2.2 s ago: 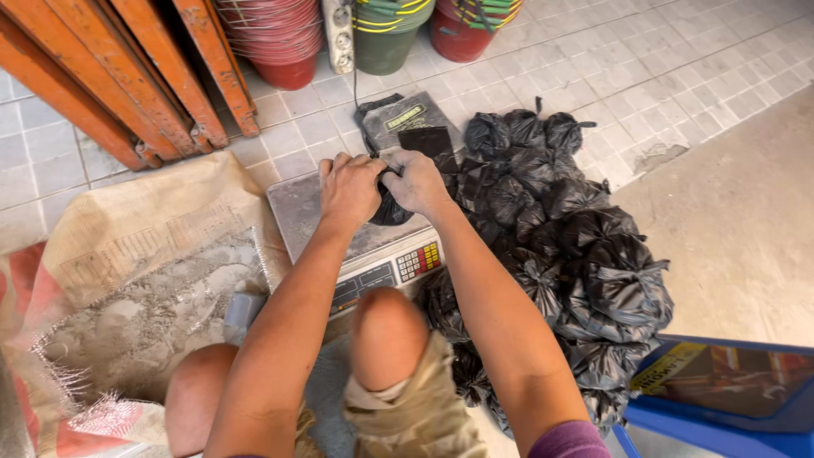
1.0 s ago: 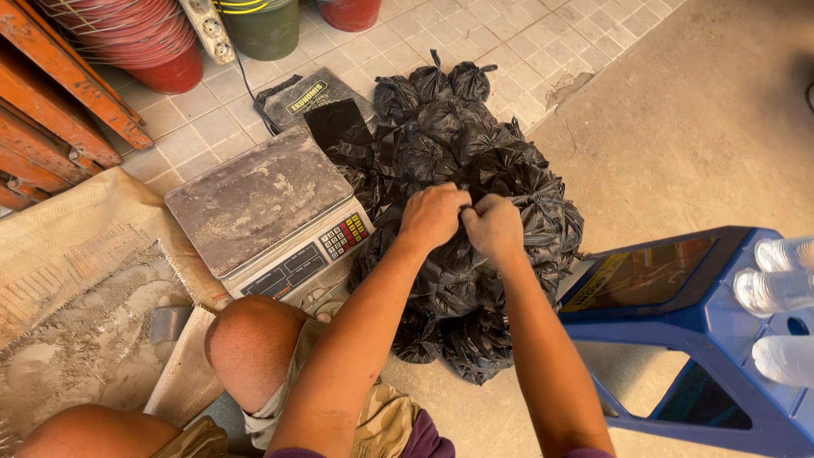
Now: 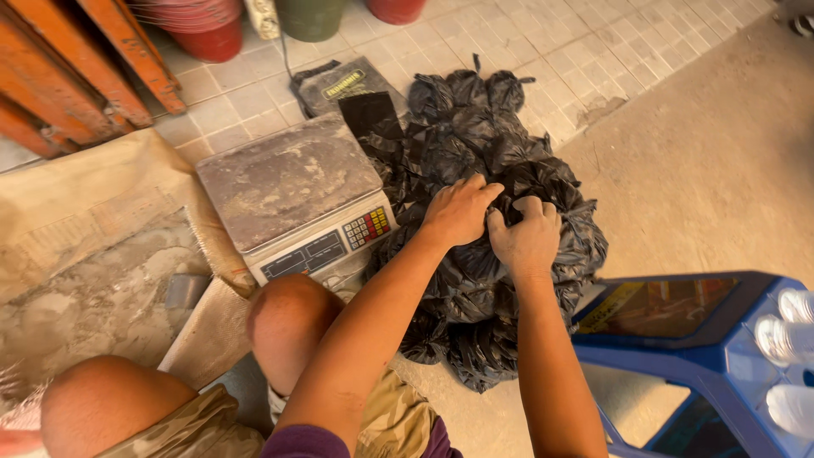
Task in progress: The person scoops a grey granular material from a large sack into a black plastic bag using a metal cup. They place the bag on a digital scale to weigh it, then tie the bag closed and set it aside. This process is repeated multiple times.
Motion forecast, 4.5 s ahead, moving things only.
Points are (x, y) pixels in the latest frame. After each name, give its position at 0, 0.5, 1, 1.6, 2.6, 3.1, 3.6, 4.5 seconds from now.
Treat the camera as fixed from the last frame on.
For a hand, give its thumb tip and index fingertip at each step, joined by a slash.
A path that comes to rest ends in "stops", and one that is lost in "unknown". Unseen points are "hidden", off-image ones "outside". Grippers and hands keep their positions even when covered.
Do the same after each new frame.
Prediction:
open black plastic bag: hidden hidden hidden (411, 158) (403, 160) (390, 150) (255, 160) (50, 259)
left hand: (484, 212)/(501, 187) (340, 163)/(349, 145) (342, 162)/(347, 151) (379, 169)/(379, 159) (355, 174)/(355, 162) (357, 149)/(357, 147) (254, 159)/(251, 153) (12, 238)/(9, 241)
right hand: (495, 215)/(518, 208) (360, 150)/(382, 141) (357, 150)/(367, 146) (404, 190)/(403, 192) (404, 137)/(409, 133) (400, 117)/(402, 113) (252, 206)/(245, 205) (40, 256)/(50, 238)

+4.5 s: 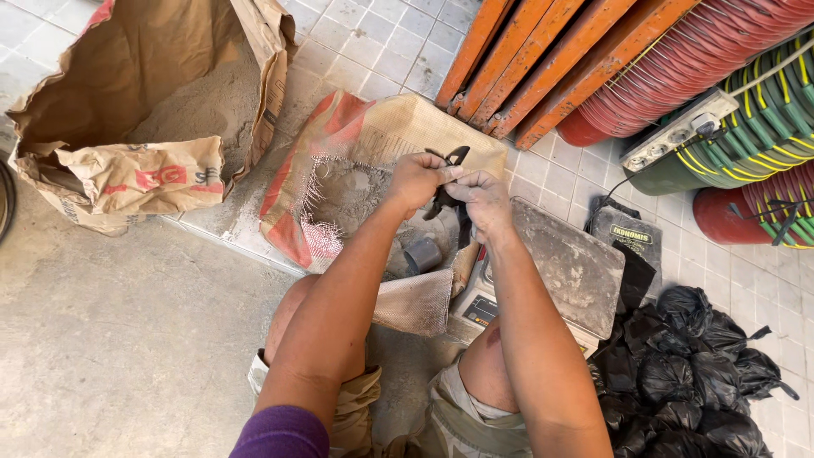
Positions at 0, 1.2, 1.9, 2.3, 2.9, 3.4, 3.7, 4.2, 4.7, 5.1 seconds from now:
open black plastic bag: (448, 193) (428, 219) (447, 204) (451, 201) (449, 203) (466, 197) (465, 183) (455, 204) (456, 217) (443, 197)
left hand: (455, 170)/(449, 169) (447, 181)/(445, 184) (448, 194)/(442, 183) (462, 215)/(462, 173) (450, 188)/(446, 187) (459, 207)/(455, 201) (458, 214)/(458, 204) (445, 189)/(440, 193) (439, 206)/(439, 164) (413, 173)/(419, 171)
right hand: (445, 187)/(455, 182) (444, 198)/(449, 188) (460, 192)/(465, 187) (453, 184)/(451, 181) (477, 180)/(481, 182) (467, 189)/(470, 187) (475, 188)/(480, 188) (458, 186)/(469, 191) (487, 177)/(488, 183) (473, 188)/(485, 179)

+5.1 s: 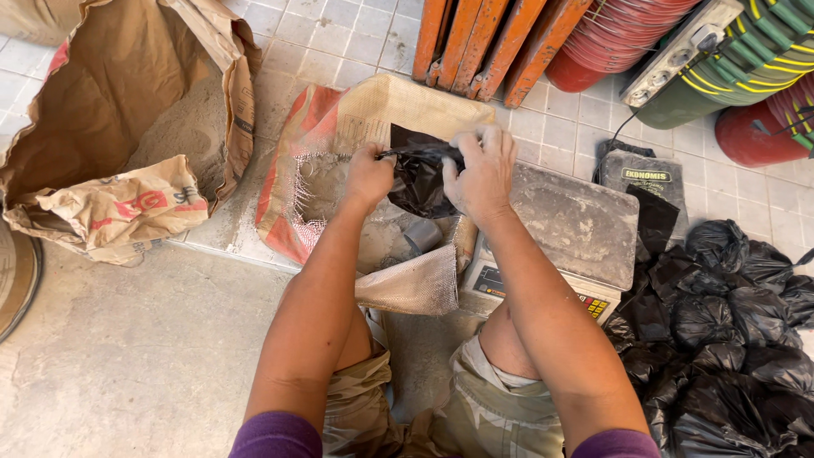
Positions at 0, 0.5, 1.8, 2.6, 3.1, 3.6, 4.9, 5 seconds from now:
open black plastic bag: (420, 176) (410, 194) (359, 204) (362, 215) (360, 225) (344, 221) (363, 227) (365, 223)
grey metal cup: (422, 234) (422, 234) hidden (413, 183) (403, 175) (357, 163) (366, 173) (371, 179)
left hand: (388, 157)/(394, 153) (383, 162)/(391, 160) (344, 170)/(343, 162) (343, 196)/(350, 193) (341, 228)/(340, 227) (323, 225)/(328, 226) (336, 208)/(344, 196) (339, 201)/(345, 188)
right hand: (447, 161)/(456, 150) (429, 208)/(422, 189) (384, 195)/(396, 199) (404, 197)/(432, 172) (381, 175)/(415, 184) (344, 173)/(373, 161) (373, 175)/(383, 172) (379, 182)/(385, 177)

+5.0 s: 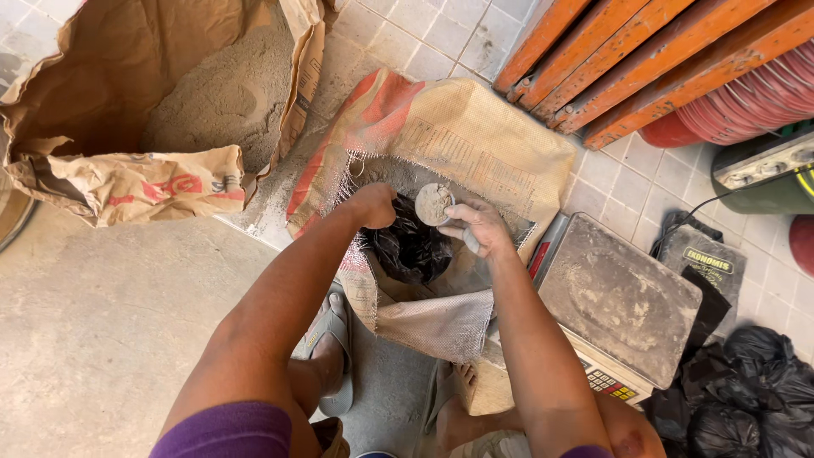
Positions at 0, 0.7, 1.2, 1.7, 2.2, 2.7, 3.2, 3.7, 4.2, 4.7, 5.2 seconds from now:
open black plastic bag: (410, 242) (392, 239) (402, 244) (388, 246) (387, 247) (405, 246) (406, 244) (390, 246) (412, 261) (401, 264) (397, 269)
grey metal cup: (435, 205) (424, 227) (439, 187) (388, 161) (366, 167) (387, 199) (432, 217) (417, 225) (438, 199) (367, 212) (349, 223)
left hand: (387, 213)/(395, 197) (377, 230)/(379, 208) (379, 246)/(383, 233) (375, 237)/(376, 229) (370, 243)/(370, 237) (371, 241)/(377, 231) (383, 238)/(393, 216) (386, 237)/(393, 213) (397, 269)/(402, 267) (393, 281)/(386, 287) (383, 274)/(391, 263)
right hand: (443, 210)/(448, 201) (421, 243)/(418, 230) (415, 192)/(451, 193) (367, 166)/(407, 163) (353, 183)/(371, 151) (398, 201)/(409, 189) (431, 234)/(450, 204) (422, 245)/(422, 228) (422, 209)/(460, 191) (352, 217)/(387, 204) (355, 218)/(374, 212)

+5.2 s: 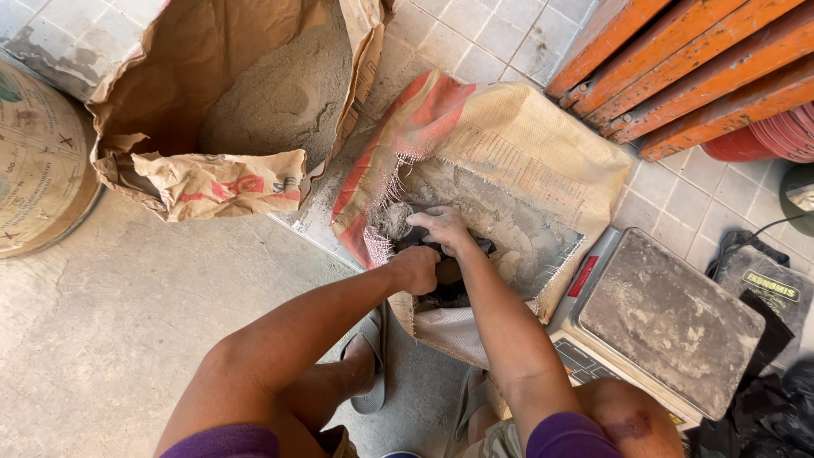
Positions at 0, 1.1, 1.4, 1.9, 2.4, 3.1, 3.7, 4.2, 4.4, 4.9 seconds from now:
open black plastic bag: (443, 270) (424, 254) (433, 254) (452, 257) (441, 249) (439, 252) (454, 254) (442, 260) (431, 259) (449, 255)
grey metal cup: (398, 221) (446, 237) (463, 228) (515, 211) (477, 171) (425, 158) (439, 199) (469, 232) (453, 242) (481, 230)
left hand: (429, 274)/(436, 264) (426, 237)/(436, 215) (423, 234)/(433, 215) (427, 260)/(441, 242) (422, 256)/(435, 238) (418, 253)/(431, 236) (431, 250)/(428, 244) (434, 240)/(428, 242) (435, 240)/(429, 246) (435, 247)/(433, 253)
right hand: (405, 217)/(421, 212) (451, 259)/(459, 231) (461, 252)/(475, 231) (487, 210)/(526, 223) (457, 172)/(493, 178) (406, 171)/(431, 161) (447, 200)/(450, 192) (459, 250)/(479, 227) (452, 264)/(466, 230) (487, 229)/(505, 225)

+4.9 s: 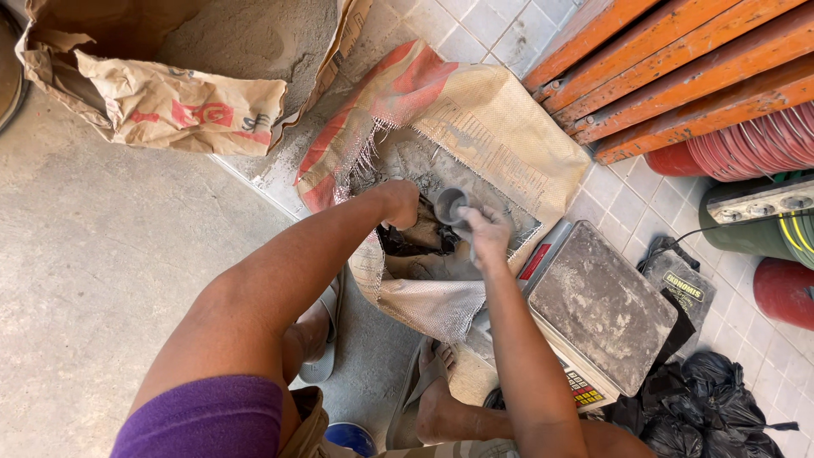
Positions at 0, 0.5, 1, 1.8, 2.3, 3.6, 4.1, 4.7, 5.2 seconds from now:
open black plastic bag: (417, 229) (427, 231) (436, 223) (458, 231) (467, 245) (473, 249) (470, 260) (517, 247) (666, 345)
grey metal cup: (452, 207) (469, 213) hidden hidden hidden hidden hidden hidden (540, 264)
left hand: (404, 220)/(402, 225) (412, 222)/(407, 220) (411, 180)/(405, 183) (450, 204)/(439, 194) (479, 199)/(469, 209) (510, 211)/(489, 201) (501, 219)/(480, 212) (546, 192)/(520, 178) (713, 304)/(692, 289)
right hand: (458, 206)/(474, 206) (464, 197)/(471, 217) (474, 211)/(479, 210) (512, 214)/(528, 205) (530, 219)/(533, 220) (493, 243)/(497, 237) (506, 261)/(507, 250) (572, 236)/(576, 227) (750, 340)/(762, 342)

